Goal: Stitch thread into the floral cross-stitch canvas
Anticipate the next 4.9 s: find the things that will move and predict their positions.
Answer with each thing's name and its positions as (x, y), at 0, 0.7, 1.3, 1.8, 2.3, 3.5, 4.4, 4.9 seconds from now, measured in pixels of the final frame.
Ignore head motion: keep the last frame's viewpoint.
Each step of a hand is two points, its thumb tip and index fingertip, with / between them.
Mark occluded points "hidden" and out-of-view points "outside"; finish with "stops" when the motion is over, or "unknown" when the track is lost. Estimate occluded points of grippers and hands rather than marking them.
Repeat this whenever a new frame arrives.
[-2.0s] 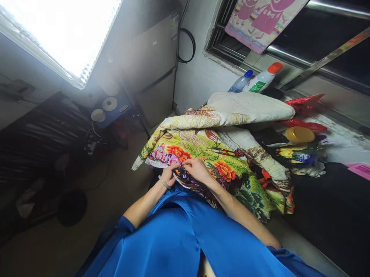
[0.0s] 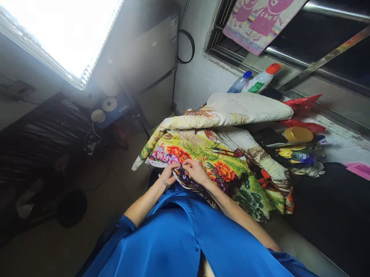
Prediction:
embroidery needle with thread: (181, 165) (178, 161) (165, 179) (175, 170) (180, 165) (179, 167) (179, 167) (178, 162)
right hand: (183, 166)/(182, 168) (179, 164)/(177, 163) (163, 182)/(162, 185) (177, 170)/(174, 172) (184, 166)/(178, 167) (181, 167)/(179, 168) (179, 166)/(180, 169) (179, 162)/(180, 164)

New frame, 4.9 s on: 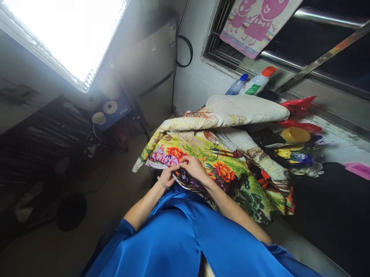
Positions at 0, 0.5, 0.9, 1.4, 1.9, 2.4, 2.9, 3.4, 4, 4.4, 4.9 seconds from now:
embroidery needle with thread: (179, 162) (191, 143) (182, 165) (181, 166) (181, 166) (181, 167) (181, 166) (178, 162) (176, 164) (167, 180) (183, 167)
right hand: (180, 163)/(180, 165) (189, 144)/(191, 147) (184, 165)/(181, 167) (185, 166)/(180, 167) (184, 166)/(180, 168) (184, 166)/(179, 168) (184, 165)/(180, 168) (179, 164)/(175, 164) (177, 163)/(174, 164) (167, 181)/(165, 183) (184, 168)/(180, 169)

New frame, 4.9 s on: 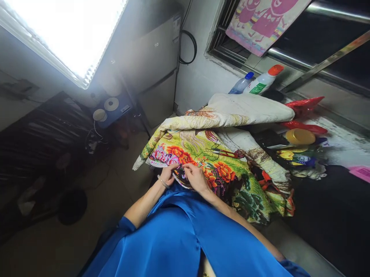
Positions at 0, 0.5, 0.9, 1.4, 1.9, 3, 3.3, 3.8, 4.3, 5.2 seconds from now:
embroidery needle with thread: (183, 166) (182, 165) (181, 165) (181, 166) (182, 166) (191, 143) (193, 149) (182, 164) stops
right hand: (185, 167)/(180, 169) (184, 166)/(180, 169) (184, 164)/(180, 167) (184, 166)/(180, 166) (185, 166)/(180, 167) (191, 143)/(193, 145) (192, 149)/(192, 151) (185, 165)/(179, 167) stops

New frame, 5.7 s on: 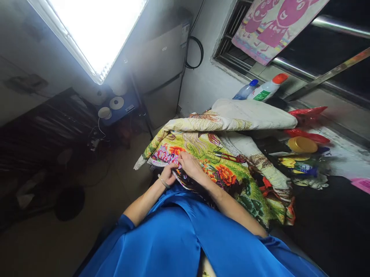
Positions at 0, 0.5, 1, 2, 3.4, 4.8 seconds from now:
embroidery needle with thread: (179, 157) (191, 154) (184, 165) (183, 166) (180, 167) (182, 161)
right hand: (178, 157)/(177, 159) (191, 151)/(192, 156) (186, 166)/(182, 168) (185, 167)/(181, 169) (178, 165)/(181, 168) (181, 161)/(182, 163)

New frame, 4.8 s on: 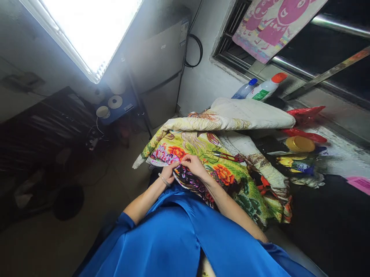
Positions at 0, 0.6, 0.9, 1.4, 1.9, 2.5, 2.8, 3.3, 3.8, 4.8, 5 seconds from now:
embroidery needle with thread: (180, 161) (188, 150) (183, 162) stops
right hand: (180, 161)/(181, 163) (187, 148)/(190, 152) (183, 163)/(183, 165) (184, 163)/(181, 167) (183, 163)/(182, 168) (183, 164)/(183, 167) (184, 164)/(181, 168) (183, 164)/(181, 167) (183, 164)/(183, 168) (184, 164)/(181, 167) (186, 164)/(180, 166)

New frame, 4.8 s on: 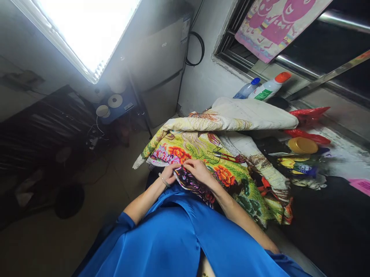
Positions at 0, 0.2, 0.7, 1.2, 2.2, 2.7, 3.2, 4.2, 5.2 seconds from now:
embroidery needle with thread: (183, 165) (182, 164) (178, 159) (172, 171) (184, 165) (183, 165) (183, 165) (184, 166) (178, 162)
right hand: (184, 165)/(181, 168) (186, 165)/(180, 166) (178, 162)/(176, 164) (174, 173)/(169, 173) (186, 165)/(181, 166) (185, 165)/(182, 167) (186, 165)/(182, 168) (186, 165)/(182, 168) (181, 162)/(177, 163)

